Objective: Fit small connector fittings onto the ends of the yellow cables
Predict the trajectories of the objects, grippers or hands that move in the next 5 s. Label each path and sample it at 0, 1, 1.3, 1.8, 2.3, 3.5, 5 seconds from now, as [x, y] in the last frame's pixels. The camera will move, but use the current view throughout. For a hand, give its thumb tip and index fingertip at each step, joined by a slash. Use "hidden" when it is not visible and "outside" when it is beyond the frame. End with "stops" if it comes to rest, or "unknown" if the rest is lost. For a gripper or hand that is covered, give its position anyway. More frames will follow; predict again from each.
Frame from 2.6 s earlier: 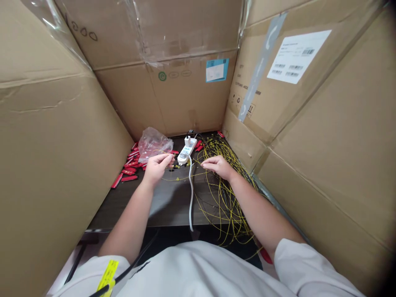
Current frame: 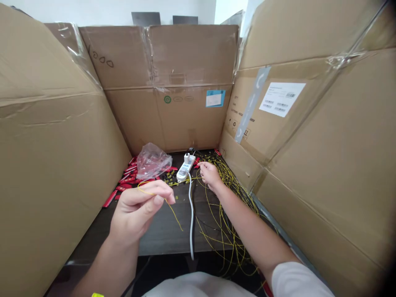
thin yellow cable: [183, 182] [178, 175] [180, 176] [178, 181] [176, 189] [178, 215] [180, 222]
left hand: [162, 198]/[169, 193] [163, 179]/[166, 175] [174, 170]/[175, 167] [175, 165]/[176, 163] [171, 164]/[171, 162] [184, 188]/[189, 189] [188, 191]/[187, 196]
right hand: [200, 165]/[196, 166] [194, 170]/[188, 174] [188, 174]/[182, 179] [183, 182]/[180, 187] [182, 184]/[179, 187] [186, 189]/[187, 193] [185, 186]/[184, 189]

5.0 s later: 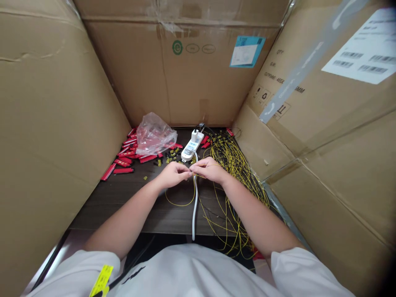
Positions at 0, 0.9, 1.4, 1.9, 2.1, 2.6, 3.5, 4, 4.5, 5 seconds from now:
thin yellow cable: [183, 205] [183, 205] [182, 207] [183, 206] [184, 206] [184, 207] [186, 202] [183, 197] [181, 188] [183, 186]
left hand: [194, 174]/[192, 179] [193, 172]/[189, 176] [192, 172]/[189, 176] [192, 171]/[191, 174] [192, 170]/[190, 173] [193, 170]/[191, 173] [195, 172]/[196, 172] [188, 163]/[189, 165] [178, 154]/[178, 154] [179, 154]/[179, 154]
right hand: [191, 169]/[189, 171] [193, 176]/[190, 169] [192, 173]/[190, 173] [189, 170]/[191, 171] [189, 168]/[190, 170] [190, 168]/[191, 170] [189, 163]/[187, 163] [188, 166]/[186, 159] [196, 163]/[189, 157] [201, 161]/[197, 158]

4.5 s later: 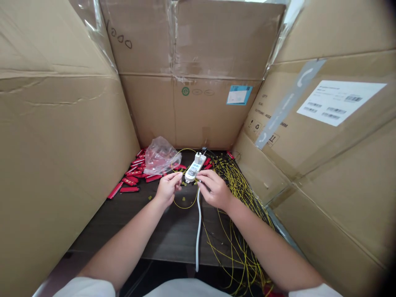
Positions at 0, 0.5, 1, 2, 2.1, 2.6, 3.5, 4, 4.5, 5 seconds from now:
thin yellow cable: [186, 208] [188, 206] [188, 210] [188, 212] [188, 212] [189, 213] [189, 220] [190, 225] stops
left hand: [184, 174]/[184, 175] [185, 175]/[184, 174] [187, 176]/[186, 176] [188, 177]/[187, 178] [188, 177]/[187, 178] [189, 178]/[188, 179] [193, 185]/[192, 189] [192, 183]/[192, 185] [188, 177]/[192, 185] [189, 179]/[193, 185]
right hand: [201, 183]/[195, 178] [205, 182]/[201, 179] [205, 184]/[201, 180] [206, 183]/[202, 178] [207, 183]/[203, 177] [208, 183]/[204, 176] [209, 182]/[205, 174] [209, 183]/[205, 176] stops

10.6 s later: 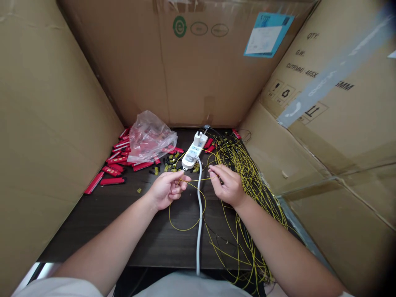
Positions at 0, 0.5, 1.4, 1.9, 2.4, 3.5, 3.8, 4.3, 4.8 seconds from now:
left hand: [185, 172]/[190, 180] [184, 172]/[189, 179] [180, 170]/[186, 176] stops
right hand: [213, 176]/[208, 167] [213, 176]/[207, 167] [215, 174]/[213, 161] [216, 172]/[216, 161] [215, 174]/[213, 164] [214, 174]/[212, 165] stops

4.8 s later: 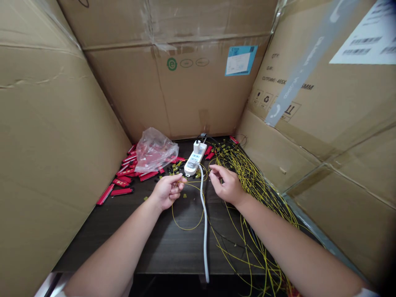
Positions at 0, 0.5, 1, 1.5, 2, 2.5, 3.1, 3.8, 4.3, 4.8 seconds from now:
left hand: [182, 174]/[185, 181] [178, 168]/[187, 180] [172, 166]/[186, 180] [172, 166]/[187, 181] [171, 166]/[187, 181] [171, 167]/[187, 181] [171, 167]/[186, 181] [170, 164]/[186, 178] [178, 173]/[186, 173] [181, 177]/[180, 163]
right hand: [212, 175]/[209, 168] [212, 176]/[208, 168] [212, 175]/[208, 168] [212, 176]/[208, 168] [212, 175]/[209, 168] [212, 175]/[208, 168] [212, 175]/[209, 168] [198, 187]/[196, 181] [206, 165]/[200, 160] [228, 153]/[230, 136]

